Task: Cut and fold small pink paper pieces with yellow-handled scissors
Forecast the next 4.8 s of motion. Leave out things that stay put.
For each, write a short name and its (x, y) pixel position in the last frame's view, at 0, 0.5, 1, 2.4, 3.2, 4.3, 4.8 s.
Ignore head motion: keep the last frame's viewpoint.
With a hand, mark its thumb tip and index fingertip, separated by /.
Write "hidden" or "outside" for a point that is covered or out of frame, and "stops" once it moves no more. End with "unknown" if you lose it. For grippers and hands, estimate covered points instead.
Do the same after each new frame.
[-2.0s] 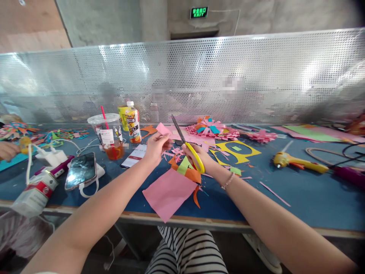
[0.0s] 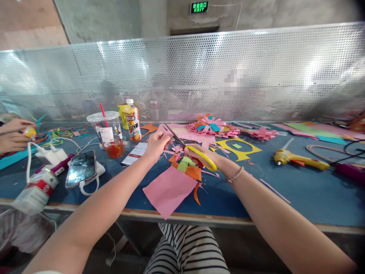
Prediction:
yellow-handled scissors: (189, 148) (189, 149) (189, 147) (195, 138) (192, 137) (201, 135) (193, 141)
small pink paper piece: (167, 130) (166, 131) (166, 131) (180, 144) (179, 142) (179, 142) (165, 131)
left hand: (172, 135)/(171, 139) (171, 137)/(169, 141) (172, 136)/(169, 141) (179, 146)/(183, 145) (180, 142)/(179, 139) (183, 146)/(179, 145) (173, 130)/(175, 133)
right hand: (184, 151)/(188, 157) (182, 151)/(188, 156) (179, 150)/(192, 155) (181, 147)/(191, 149) (182, 147)/(189, 146) (184, 139)/(194, 140) unknown

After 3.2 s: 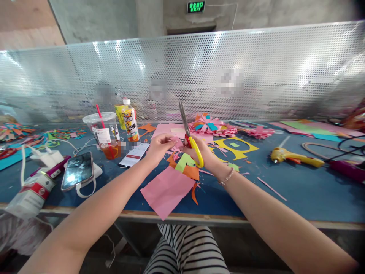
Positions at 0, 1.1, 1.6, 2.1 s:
yellow-handled scissors: (189, 137) (198, 134) (190, 141) (182, 147)
small pink paper piece: (177, 142) (176, 142) (162, 131) (161, 132)
left hand: (177, 142)/(176, 139) (181, 146)/(177, 144) (170, 130)/(172, 133) (169, 131)/(171, 136)
right hand: (180, 147)/(186, 146) (181, 139)/(191, 140) unknown

